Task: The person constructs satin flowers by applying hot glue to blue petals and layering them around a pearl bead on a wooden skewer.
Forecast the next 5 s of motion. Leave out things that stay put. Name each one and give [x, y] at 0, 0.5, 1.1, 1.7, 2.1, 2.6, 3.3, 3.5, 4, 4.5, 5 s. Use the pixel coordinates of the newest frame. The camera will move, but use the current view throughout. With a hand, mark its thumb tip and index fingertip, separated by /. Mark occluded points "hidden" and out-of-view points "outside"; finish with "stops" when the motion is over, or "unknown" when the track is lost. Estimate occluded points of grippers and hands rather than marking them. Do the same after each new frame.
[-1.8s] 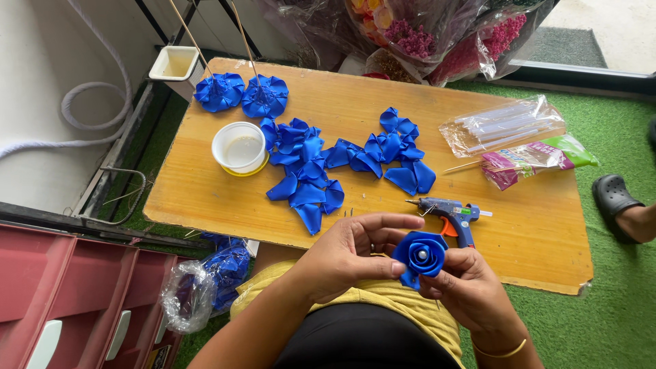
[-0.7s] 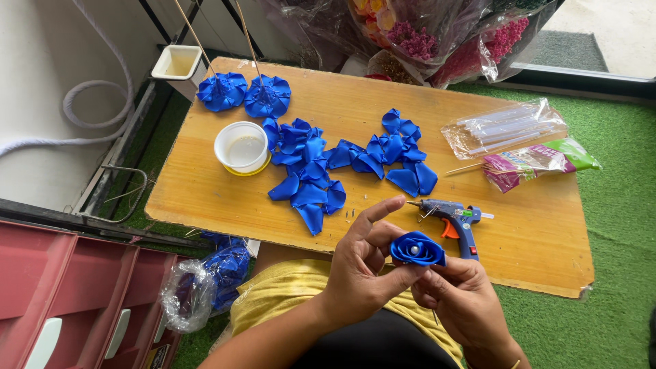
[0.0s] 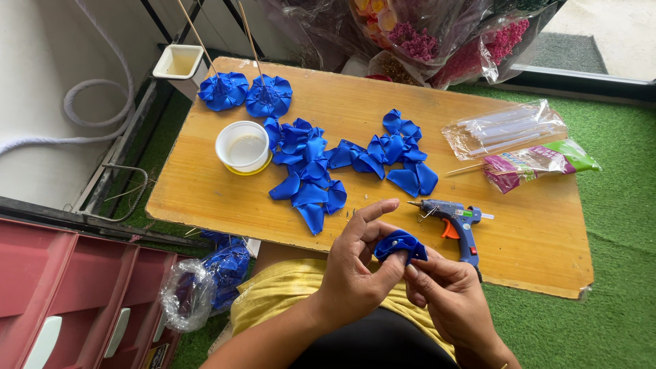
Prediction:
blue satin rose on wooden skewer: [400, 247] [395, 244] [388, 244] [390, 245] [354, 227] [327, 242] [389, 252] [386, 253] [388, 216] [425, 196] [453, 213]
left hand: [404, 253]/[397, 205] [398, 248]/[397, 212] [408, 259]/[382, 191] [399, 253]/[380, 185] [364, 237]/[350, 174] [334, 254]/[326, 196] [381, 268]/[384, 251] [381, 268]/[381, 263] [369, 256]/[361, 254] [313, 248]/[316, 241] [384, 251]/[388, 240]
right hand: [408, 274]/[403, 270] [407, 272]/[420, 253] [406, 263]/[406, 250] [404, 267]/[426, 250] [411, 258]/[423, 259] [363, 280]/[347, 266] [376, 273]/[366, 273] [377, 277]/[369, 280] [378, 267]/[368, 261] [402, 244]/[386, 236] [415, 256]/[388, 237]

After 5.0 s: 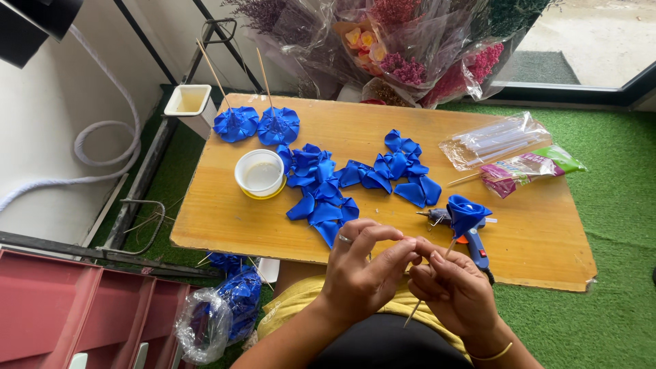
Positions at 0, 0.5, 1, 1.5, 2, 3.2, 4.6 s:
blue satin rose on wooden skewer: [465, 215] [451, 215] [451, 213] [448, 214] [457, 197] [432, 202] [437, 197]
left hand: [411, 251]/[415, 241] [392, 238]/[391, 236] [389, 245]/[389, 236] [382, 235]/[381, 232] [365, 237]/[376, 234] [355, 243]/[388, 241] [381, 240]/[382, 233]
right hand: [435, 257]/[409, 242] [429, 261]/[399, 236] [427, 262]/[397, 238] [423, 265]/[399, 238] [427, 240]/[416, 250] [396, 239]/[397, 238] [416, 246]/[387, 234]

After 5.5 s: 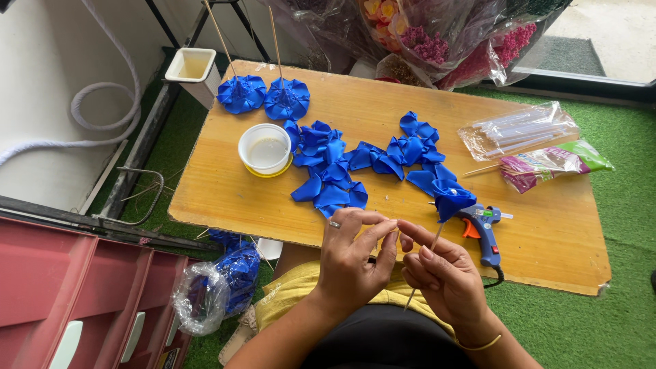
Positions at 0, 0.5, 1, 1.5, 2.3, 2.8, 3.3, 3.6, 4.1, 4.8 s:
blue satin rose on wooden skewer: [452, 199] [444, 201] [437, 203] [444, 203] [468, 204] [444, 222] [431, 227] [429, 230] [448, 196] [413, 244]
left hand: [393, 231]/[396, 224] [388, 225]/[387, 226] [388, 226]/[387, 224] [376, 223]/[382, 240] [395, 241]/[408, 241] [383, 240]/[408, 234] [375, 240]/[409, 243] [375, 240]/[410, 246] [369, 234]/[406, 239] [410, 274]/[414, 257]
right hand: [422, 253]/[400, 222] [417, 259]/[396, 223] [411, 261]/[393, 225] [414, 249]/[401, 243] [410, 241]/[416, 244] [410, 244]/[415, 247] [410, 246]/[413, 252] [410, 249]/[411, 248] [422, 244]/[419, 240] [412, 271]/[416, 273]

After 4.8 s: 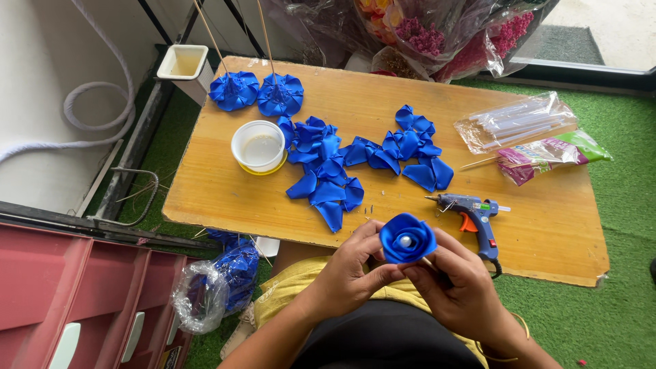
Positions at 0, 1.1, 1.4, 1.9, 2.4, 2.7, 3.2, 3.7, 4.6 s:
blue satin rose on wooden skewer: [407, 240] [400, 192] [399, 192] [402, 197] stops
blue hot glue gun: [476, 208] [476, 208] [476, 208] [476, 208] [481, 209] [504, 205] [499, 162] [491, 168] [500, 162]
blue satin petal: [405, 115] [405, 115] [405, 115] [405, 115] [405, 114] [401, 111] [411, 155] [408, 159] [413, 178]
left hand: [405, 270]/[409, 253] [298, 214]/[296, 206] [330, 215]/[325, 202] [338, 164]/[356, 159] [390, 121]/[412, 109] [385, 114]/[396, 110] [405, 173]/[410, 156] [403, 178]/[407, 160] [407, 196]/[413, 178]
right hand: [408, 266]/[411, 268] [420, 230]/[411, 217] [408, 237]/[409, 214] [481, 272]/[491, 249] [477, 255]/[496, 244] [504, 253]/[508, 233] [474, 209]/[503, 211] [475, 209]/[499, 198] [484, 199]/[505, 197]

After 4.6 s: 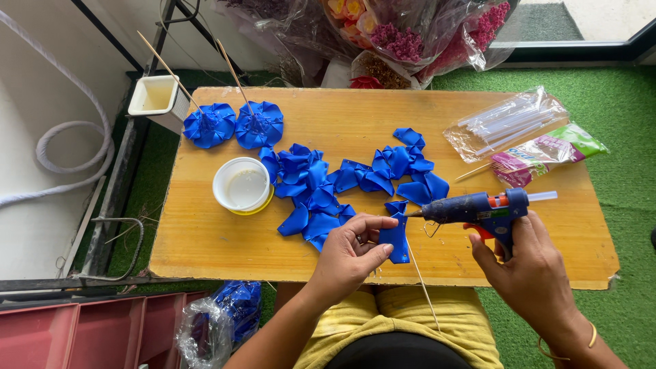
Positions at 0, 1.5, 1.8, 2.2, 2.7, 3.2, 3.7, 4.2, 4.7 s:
blue satin rose on wooden skewer: [397, 209] [393, 212] [398, 232] [426, 271] [414, 271] [416, 282] [417, 287] stops
blue hot glue gun: [486, 210] [502, 228] stops
blue satin petal: [395, 239] [324, 260] [331, 267] [361, 276] [384, 294] [388, 297] [390, 303] [390, 305] [400, 304]
left hand: [392, 247]/[396, 226] [323, 262]/[324, 239] [331, 268]/[337, 249] [362, 288]/[366, 250] [387, 301]/[402, 262] [397, 313]/[403, 256] [399, 320]/[408, 263] [398, 321]/[408, 264] [396, 337]/[400, 228]
right hand: [475, 239]/[497, 235] [398, 231]/[401, 236] [405, 258]/[406, 259] [427, 287]/[422, 277] [423, 288]/[408, 267] [426, 294]/[422, 295] [426, 301]/[423, 303] [429, 300]/[417, 296] [432, 302]/[426, 308]

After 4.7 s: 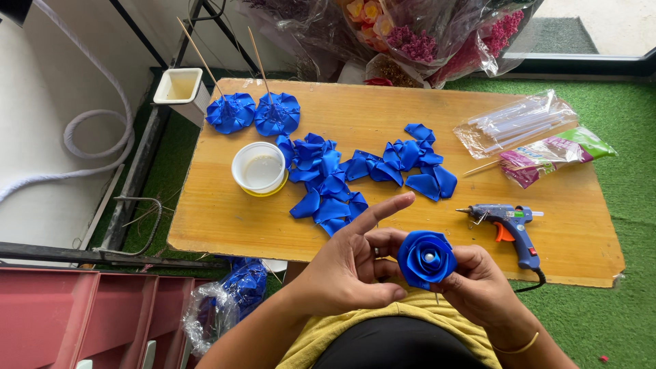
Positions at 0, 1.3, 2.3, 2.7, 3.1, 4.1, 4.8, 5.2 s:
blue satin rose on wooden skewer: [427, 259] [420, 254] [417, 233] [411, 219] [417, 222] stops
blue hot glue gun: [508, 217] [508, 217] [508, 217] [508, 217] [508, 217] [503, 217] [495, 212] [504, 203]
blue satin petal: [392, 156] [392, 156] [392, 156] [392, 156] [395, 155] [408, 211] [412, 220] [410, 224]
left hand: [404, 293]/[412, 197] [420, 269]/[417, 237] [393, 233]/[390, 233] [380, 178]/[381, 178] [375, 157]/[404, 142] [393, 192]/[404, 191] [401, 202]/[410, 200] [403, 207]/[409, 204]
right hand: [438, 274]/[433, 282] [423, 275]/[409, 271] [432, 247]/[423, 237] [424, 234]/[426, 224] [497, 234]/[512, 219] [490, 245]/[515, 249] [487, 239]/[507, 237] [493, 232]/[514, 235]

